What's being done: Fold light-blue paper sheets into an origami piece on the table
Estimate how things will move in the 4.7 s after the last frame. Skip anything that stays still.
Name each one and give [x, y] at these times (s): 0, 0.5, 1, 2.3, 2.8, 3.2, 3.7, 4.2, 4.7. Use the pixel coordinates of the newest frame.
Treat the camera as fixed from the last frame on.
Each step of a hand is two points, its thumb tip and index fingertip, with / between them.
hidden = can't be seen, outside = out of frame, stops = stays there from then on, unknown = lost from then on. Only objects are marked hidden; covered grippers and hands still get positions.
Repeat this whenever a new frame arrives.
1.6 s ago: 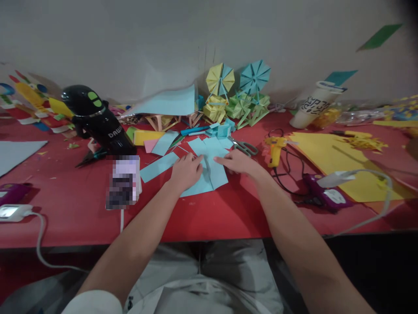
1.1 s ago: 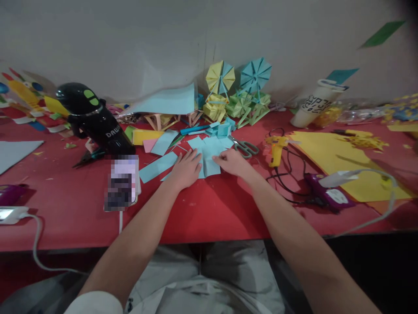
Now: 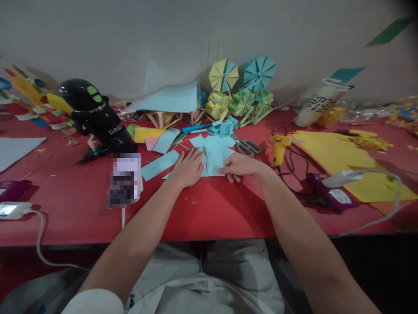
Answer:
light-blue paper sheet: [201, 168] [194, 169] [198, 171] [211, 154] [204, 155] [213, 173] [211, 169] [213, 170] [215, 172]
left hand: [203, 163]/[204, 153] [202, 162]/[198, 149] [200, 156]/[205, 145] [193, 157]/[201, 148] [191, 150]/[187, 141] [204, 164]/[201, 145] [204, 156]/[197, 147] [206, 155]/[199, 150] [210, 158]/[203, 152]
right hand: [216, 173]/[228, 178] [224, 159]/[234, 162] [208, 158]/[213, 164] [226, 144]/[227, 143] [229, 149]/[225, 148] [212, 164]/[212, 161] [203, 162]/[203, 156] [206, 157]/[208, 156] [209, 154]/[210, 153]

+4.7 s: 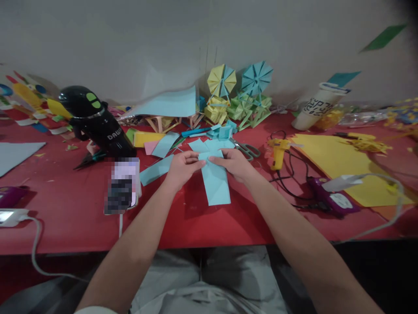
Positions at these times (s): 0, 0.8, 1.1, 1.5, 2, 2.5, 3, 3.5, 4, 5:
light-blue paper sheet: [214, 177] [217, 180] [217, 181] [217, 180] [215, 176] [215, 175] [214, 170] [211, 166] [207, 159] [200, 152]
left hand: [209, 163]/[202, 157] [209, 161]/[203, 155] [210, 162]/[203, 155] [209, 162]/[203, 155] [206, 160]/[201, 156] [205, 158]/[200, 154] [202, 155]/[197, 151] [197, 152]/[192, 147] [191, 148]/[185, 144] [182, 144]/[176, 140]
right hand: [208, 159]/[209, 158] [208, 161]/[212, 159] [208, 162]/[211, 158] [209, 157]/[212, 158] [215, 148]/[219, 156] [215, 149]/[216, 154] [213, 153]/[223, 162] [211, 156]/[229, 164] [214, 153]/[229, 163] [215, 154]/[228, 164]

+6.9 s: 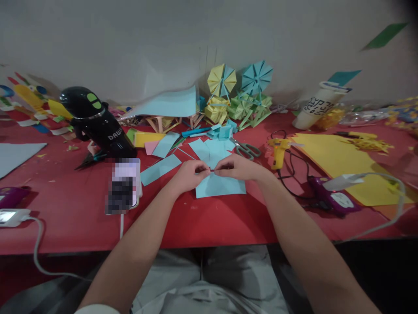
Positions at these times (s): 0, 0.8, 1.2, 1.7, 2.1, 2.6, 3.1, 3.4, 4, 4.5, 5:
light-blue paper sheet: [219, 183] [204, 175] [206, 176] [205, 178] [206, 171] [215, 150] [214, 159] [208, 153] [210, 174] [208, 169] [207, 169]
left hand: [210, 172]/[211, 175] [193, 164]/[194, 169] [196, 164]/[198, 168] [202, 165]/[204, 167] [193, 162]/[195, 164] [186, 152]/[186, 153] [203, 156]/[198, 161] [200, 155]/[195, 153] [207, 161]/[205, 157] [195, 146]/[202, 154] [207, 160]/[202, 155]
right hand: [217, 174]/[215, 177] [228, 163]/[230, 167] [216, 165]/[215, 168] [210, 167]/[209, 171] [220, 164]/[216, 167] [229, 147]/[227, 150] [226, 143]/[223, 143] [222, 145]/[222, 142] [210, 161]/[209, 156] [217, 156]/[209, 152] [212, 157]/[208, 152]

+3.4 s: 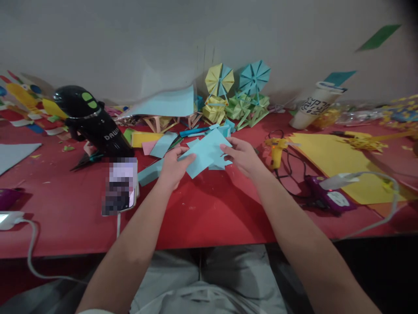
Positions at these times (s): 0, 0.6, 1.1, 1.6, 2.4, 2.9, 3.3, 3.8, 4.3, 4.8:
light-blue paper sheet: [206, 153] [208, 174] [206, 169] [205, 169] [206, 170] [206, 169] [205, 168] [206, 168] [209, 175] [209, 175]
left hand: [197, 155]/[193, 153] [205, 161]/[203, 157] [193, 146]/[200, 154] [205, 160]/[200, 155] [203, 160]/[198, 155] [203, 163]/[200, 163] [200, 162]/[199, 162] [203, 161]/[199, 165] [205, 166]/[202, 170] [205, 166]/[202, 171]
right hand: [220, 145]/[220, 142] [208, 161]/[207, 156] [215, 156]/[207, 152] [210, 157]/[206, 152] [208, 162]/[206, 156] [208, 161]/[208, 158] [208, 160]/[210, 157] [208, 161]/[212, 157] [207, 157]/[210, 161] [208, 155]/[210, 160]

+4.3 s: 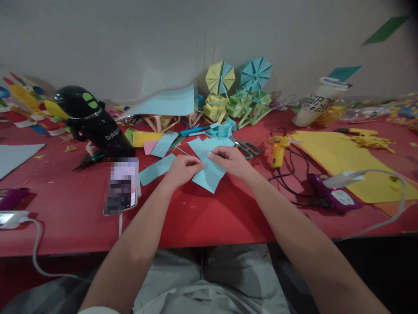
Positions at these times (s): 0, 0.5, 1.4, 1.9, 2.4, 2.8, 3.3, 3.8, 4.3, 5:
light-blue paper sheet: [210, 174] [210, 174] [211, 178] [206, 178] [206, 169] [203, 167] [205, 163] [208, 164] stops
left hand: [206, 165]/[203, 169] [206, 165]/[203, 170] [209, 167]/[203, 170] [207, 160]/[199, 166] [206, 164]/[197, 170] [202, 159]/[200, 164] [204, 161]/[201, 161] [206, 166]/[203, 157] [205, 157]/[201, 156] [207, 158]/[201, 158]
right hand: [207, 156]/[211, 160] [208, 154]/[211, 159] [208, 161]/[212, 166] [208, 162]/[210, 167] [210, 158]/[211, 158] [211, 160]/[210, 158] [208, 172]/[199, 162] [206, 162]/[208, 157] [206, 161]/[215, 158] [209, 156]/[212, 160]

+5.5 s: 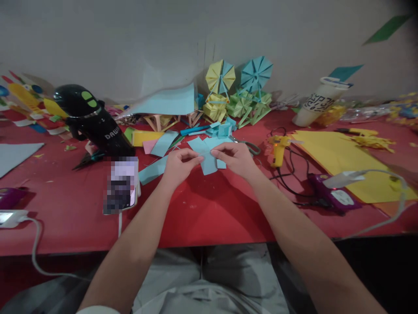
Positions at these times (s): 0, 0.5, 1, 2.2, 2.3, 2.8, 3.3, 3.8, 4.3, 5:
light-blue paper sheet: [209, 164] [208, 164] [208, 163] [203, 169] [203, 170] [203, 158] [205, 159] [202, 158] [206, 161] [200, 167]
left hand: [206, 158]/[201, 160] [204, 157]/[198, 160] [202, 157]/[196, 159] [203, 158]/[201, 163] [204, 160]/[201, 165] [201, 154]/[197, 147] [203, 153]/[199, 148] [207, 158]/[200, 148] [202, 159]/[198, 155] [200, 160]/[193, 154]
right hand: [210, 153]/[212, 156] [208, 155]/[217, 161] [208, 155]/[214, 162] [205, 165]/[210, 170] [204, 166]/[209, 171] [207, 155]/[207, 153] [201, 169]/[201, 154] [203, 165]/[201, 155] [211, 148]/[218, 158] [204, 160]/[202, 156]

